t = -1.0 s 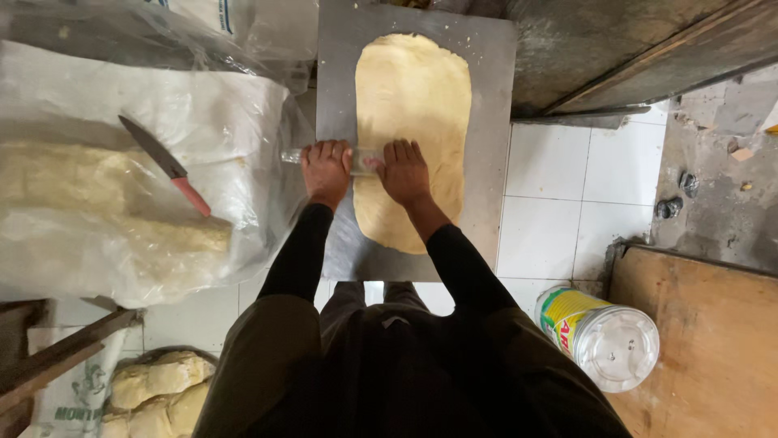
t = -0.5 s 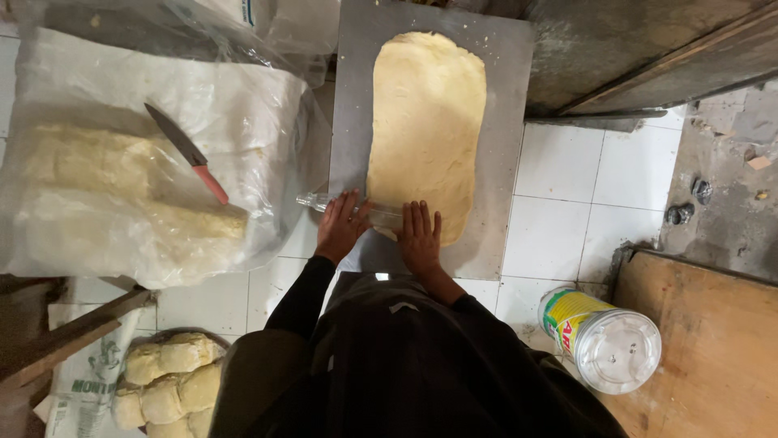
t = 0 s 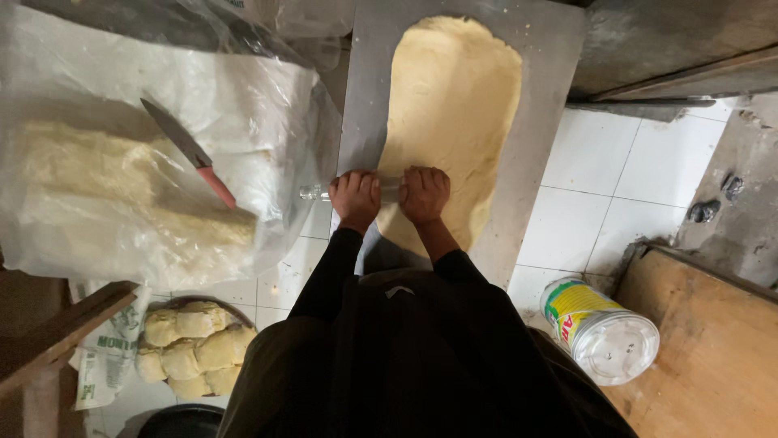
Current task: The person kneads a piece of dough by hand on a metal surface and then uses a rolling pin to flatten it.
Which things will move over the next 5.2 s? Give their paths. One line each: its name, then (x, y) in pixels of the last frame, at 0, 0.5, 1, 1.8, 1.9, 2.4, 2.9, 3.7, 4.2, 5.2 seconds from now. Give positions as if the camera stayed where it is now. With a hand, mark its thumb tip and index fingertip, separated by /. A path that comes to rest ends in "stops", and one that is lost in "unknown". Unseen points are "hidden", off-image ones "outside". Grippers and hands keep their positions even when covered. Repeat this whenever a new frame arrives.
clear glass bottle rolling pin: (374, 190) (378, 157) (384, 112) (377, 125) (375, 140) (366, 209) (366, 253) (402, 193) (418, 143) (431, 76)
left hand: (375, 179)/(374, 173) (375, 143)/(374, 141) (375, 74)/(372, 81) (382, 113)/(379, 107) (383, 125)/(379, 121) (382, 203)/(380, 191) (376, 261)/(373, 231) (403, 197)/(402, 179) (431, 129)/(427, 126) (431, 56)/(425, 56)
right hand: (405, 175)/(407, 168) (413, 145)/(417, 143) (426, 83)/(432, 91) (396, 125)/(418, 108) (400, 136)/(417, 122) (393, 203)/(404, 184) (390, 252)/(393, 224) (433, 191)/(442, 173) (450, 134)/(458, 126) (467, 50)/(473, 58)

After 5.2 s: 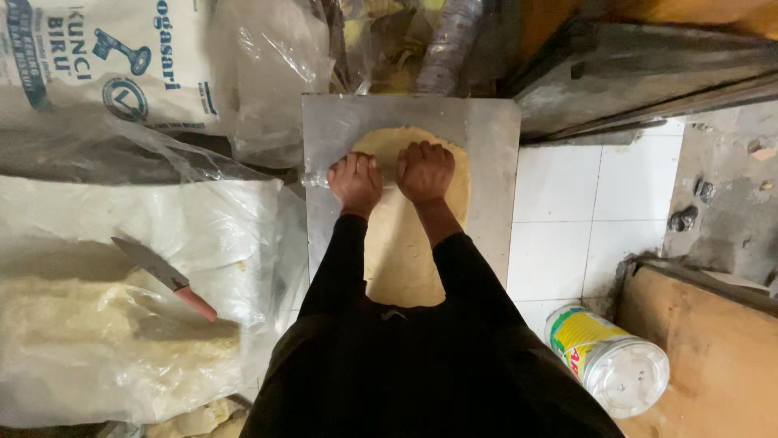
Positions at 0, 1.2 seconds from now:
clear glass bottle rolling pin: (377, 178) (371, 153)
left hand: (374, 160)/(369, 160) (355, 142)/(352, 136)
right hand: (405, 152)/(412, 157) (376, 158)/(411, 135)

